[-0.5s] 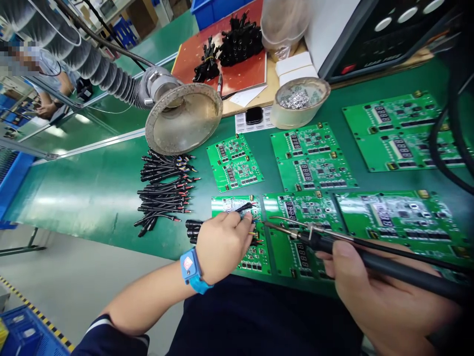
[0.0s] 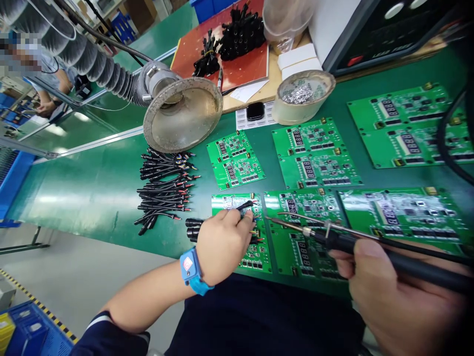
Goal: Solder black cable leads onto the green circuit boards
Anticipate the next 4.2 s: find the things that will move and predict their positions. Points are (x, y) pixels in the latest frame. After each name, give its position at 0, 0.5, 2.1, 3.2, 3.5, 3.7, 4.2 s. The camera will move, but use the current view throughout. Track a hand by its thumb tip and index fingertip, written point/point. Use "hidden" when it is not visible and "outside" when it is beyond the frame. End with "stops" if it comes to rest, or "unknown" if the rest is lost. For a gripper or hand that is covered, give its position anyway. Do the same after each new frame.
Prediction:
soldering iron: (370, 253) (359, 253) (363, 249) hidden hidden (415, 261) (384, 265)
black cable lead: (241, 208) (241, 207) (241, 207) hidden hidden (232, 210) (229, 216)
left hand: (251, 228)/(252, 212) (245, 225)/(252, 214) (247, 221)/(250, 215) (247, 219)/(251, 210) (249, 220)/(252, 211) (240, 217)/(247, 209) (285, 249)/(288, 226)
right hand: (342, 242)/(345, 250) (330, 238)/(331, 248) (324, 234)/(326, 244) unknown

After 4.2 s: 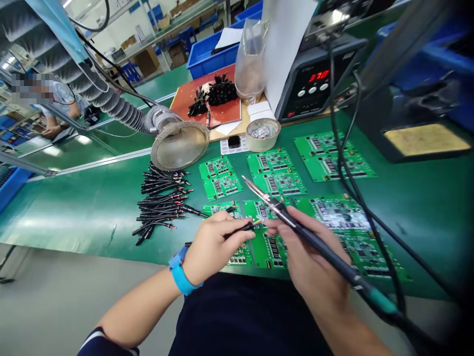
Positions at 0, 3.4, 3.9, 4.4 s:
soldering iron: (307, 236) hidden hidden (329, 277)
black cable lead: (236, 231) (237, 254) (237, 250) (237, 246)
left hand: (254, 234)/(256, 220) (239, 270)/(246, 256) (241, 269)/(246, 257) (244, 262)/(247, 251)

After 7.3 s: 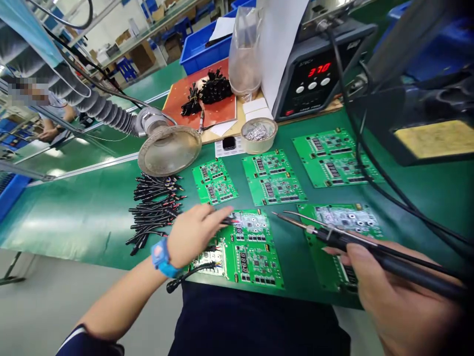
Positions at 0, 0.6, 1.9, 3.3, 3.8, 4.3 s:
black cable lead: (222, 222) (223, 214) (219, 218) (221, 217) (233, 217) (233, 217)
black cable lead: hidden (258, 228) (258, 228) (258, 228) (261, 254) (223, 254)
left hand: (215, 222)/(225, 206) (251, 223)/(263, 213) (254, 222)/(260, 212) (257, 220)/(258, 211) (261, 251)/(262, 229) (269, 266)/(267, 256)

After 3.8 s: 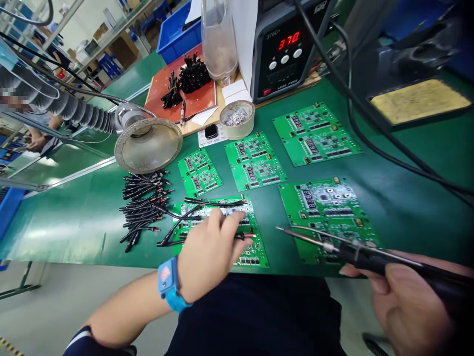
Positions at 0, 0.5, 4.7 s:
black cable lead: (237, 236) (206, 241) (231, 241)
left hand: (240, 234)/(241, 213) (251, 247)/(251, 238) (124, 199)/(128, 192)

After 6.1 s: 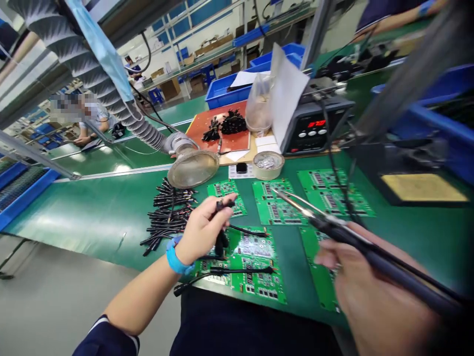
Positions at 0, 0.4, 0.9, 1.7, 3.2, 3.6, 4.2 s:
soldering iron: hidden (362, 251) (361, 271) (371, 277) (361, 293) (365, 293) (370, 292)
black cable lead: (223, 207) (268, 234) (270, 236) (226, 237) (229, 240) (229, 239) (234, 236)
left hand: (226, 209)/(231, 196) (287, 239)/(292, 225) (300, 236)/(300, 232) (258, 254)/(272, 250) (263, 257)/(272, 251) (262, 258)/(271, 250) (266, 257)/(272, 252)

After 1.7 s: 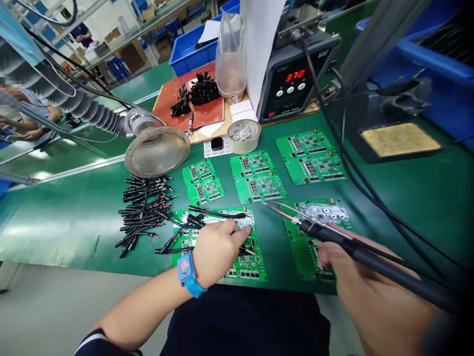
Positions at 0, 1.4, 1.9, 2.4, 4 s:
soldering iron: (348, 247) (337, 262) (340, 260) (345, 258) hidden
black cable lead: (204, 223) (207, 226) (208, 225) (212, 221) (215, 218)
right hand: (325, 242)/(326, 228) (313, 249)/(320, 258) unknown

